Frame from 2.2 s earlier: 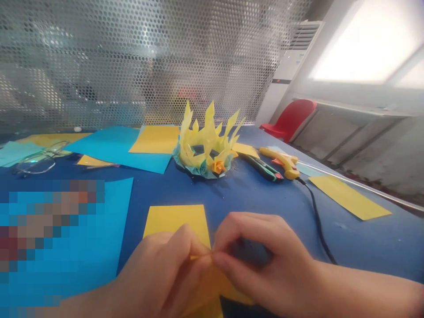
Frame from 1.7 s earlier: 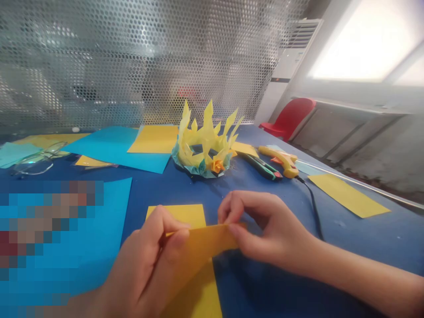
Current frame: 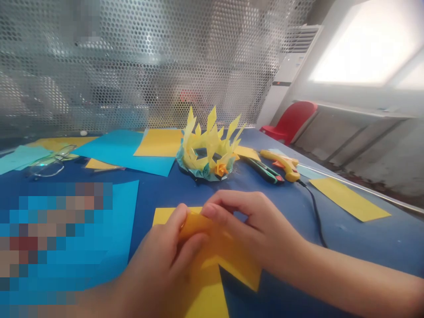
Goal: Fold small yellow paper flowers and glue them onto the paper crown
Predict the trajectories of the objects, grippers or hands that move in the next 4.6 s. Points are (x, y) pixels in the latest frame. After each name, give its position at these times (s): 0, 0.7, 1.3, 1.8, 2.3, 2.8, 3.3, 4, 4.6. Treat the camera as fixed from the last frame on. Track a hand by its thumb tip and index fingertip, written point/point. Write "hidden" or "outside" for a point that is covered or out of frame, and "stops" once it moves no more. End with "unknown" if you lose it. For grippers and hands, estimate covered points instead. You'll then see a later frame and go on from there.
folded yellow paper: (215, 250) (211, 265) (213, 265) (208, 265) (204, 273) (193, 240) (191, 225) (203, 244) (198, 260)
left hand: (206, 226)/(198, 236) (206, 237)/(190, 255) (203, 237)/(194, 252) (205, 232)/(198, 251) (199, 234)/(193, 258) (181, 212)/(179, 237) (175, 197)/(174, 220) (209, 237)/(197, 231) (202, 226)/(199, 243)
right hand: (201, 207)/(207, 229) (199, 224)/(210, 241) (201, 222)/(208, 238) (204, 226)/(207, 237) (210, 240)/(210, 250) (217, 220)/(221, 223) (217, 207)/(216, 191) (211, 229)/(192, 214) (203, 223)/(197, 225)

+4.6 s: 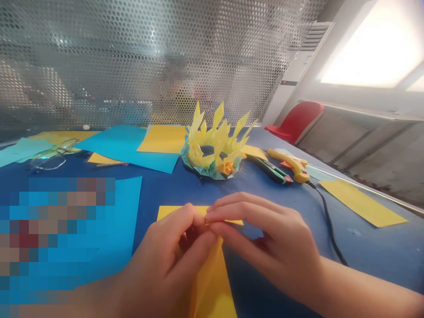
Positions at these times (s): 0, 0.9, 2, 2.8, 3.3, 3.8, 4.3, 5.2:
folded yellow paper: (209, 265) (209, 270) (215, 262) (214, 250) (210, 256) (215, 244) (222, 248) (229, 247)
left hand: (213, 227)/(209, 246) (213, 236)/(199, 261) (209, 231)/(203, 259) (210, 229)/(205, 254) (220, 233)/(209, 259) (207, 220)/(200, 204) (190, 257)/(217, 234) (197, 259)/(220, 235)
right hand: (215, 225)/(209, 227) (212, 225)/(215, 237) (209, 234)/(213, 235) (209, 215)/(227, 233) (210, 216)/(230, 236) (215, 200)/(218, 199) (217, 210)/(216, 216) (218, 208)/(217, 213)

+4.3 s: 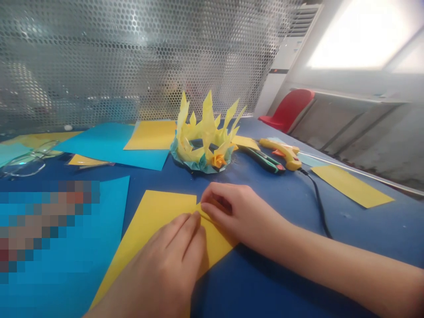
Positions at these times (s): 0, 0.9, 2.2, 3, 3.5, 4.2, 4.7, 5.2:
folded yellow paper: (213, 243) (220, 242) (227, 238) (232, 235) (233, 236) (226, 235) (201, 228) (202, 229)
narrow yellow paper strip: hidden (204, 207) (217, 203) (221, 206) (223, 204) (226, 206) (227, 205) (233, 204)
left hand: (180, 256)/(208, 230) (186, 258)/(211, 230) (198, 267)/(224, 236) (229, 284)/(233, 243) (242, 309)/(230, 238) (208, 291)/(234, 237) outside/(241, 237) (262, 311)/(245, 237)
right hand: (208, 205)/(207, 211) (209, 202)/(208, 208) (216, 199)/(209, 189) (227, 210)/(216, 194) (226, 211)/(223, 194) (230, 213)/(224, 194) (230, 215)/(224, 194) (235, 220)/(221, 186)

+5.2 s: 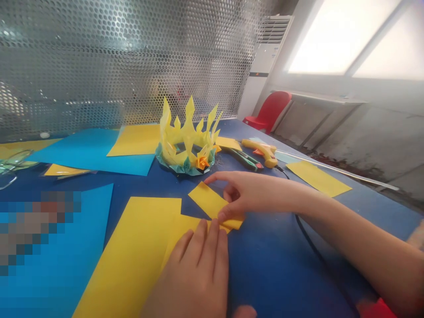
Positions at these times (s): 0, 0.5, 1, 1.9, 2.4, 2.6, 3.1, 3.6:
folded yellow paper: (185, 230) (189, 228) (188, 227) (192, 227) (190, 229) (197, 229) (226, 261) (226, 262)
narrow yellow paper strip: (212, 203) (215, 202) (217, 199) (232, 188) (307, 195) (351, 200) stops
yellow rectangular paper offcut: (229, 143) (229, 143) (229, 143) (229, 143) (229, 143) (229, 143) (262, 127) (316, 175)
left hand: (239, 300)/(225, 233) (250, 301)/(234, 238) (243, 297)/(236, 239) (238, 291)/(243, 243) (222, 280)/(232, 240) (233, 281)/(226, 245) (216, 268)/(243, 249) (211, 265)/(221, 249)
right hand: (214, 219)/(204, 187) (220, 219)/(205, 183) (226, 216)/(209, 183) (246, 194)/(226, 174) unknown

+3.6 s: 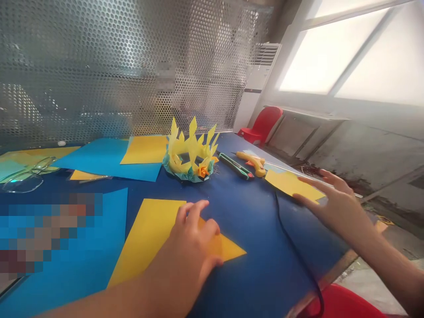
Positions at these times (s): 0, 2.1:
folded yellow paper: (222, 247) (187, 235)
left hand: (211, 250)/(218, 239) (151, 245)/(153, 218)
right hand: (298, 191)/(298, 182) (218, 259)/(206, 224)

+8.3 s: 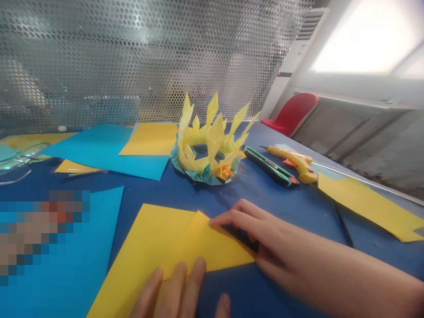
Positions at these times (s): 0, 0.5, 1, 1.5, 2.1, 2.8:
folded yellow paper: (205, 245) (201, 246) (200, 246) (206, 257) (211, 258) (220, 265)
right hand: (254, 243)/(210, 227) (218, 245)/(215, 234) (219, 247)/(216, 235) (211, 273)/(202, 217) (219, 244)/(231, 244) (246, 273)/(244, 233)

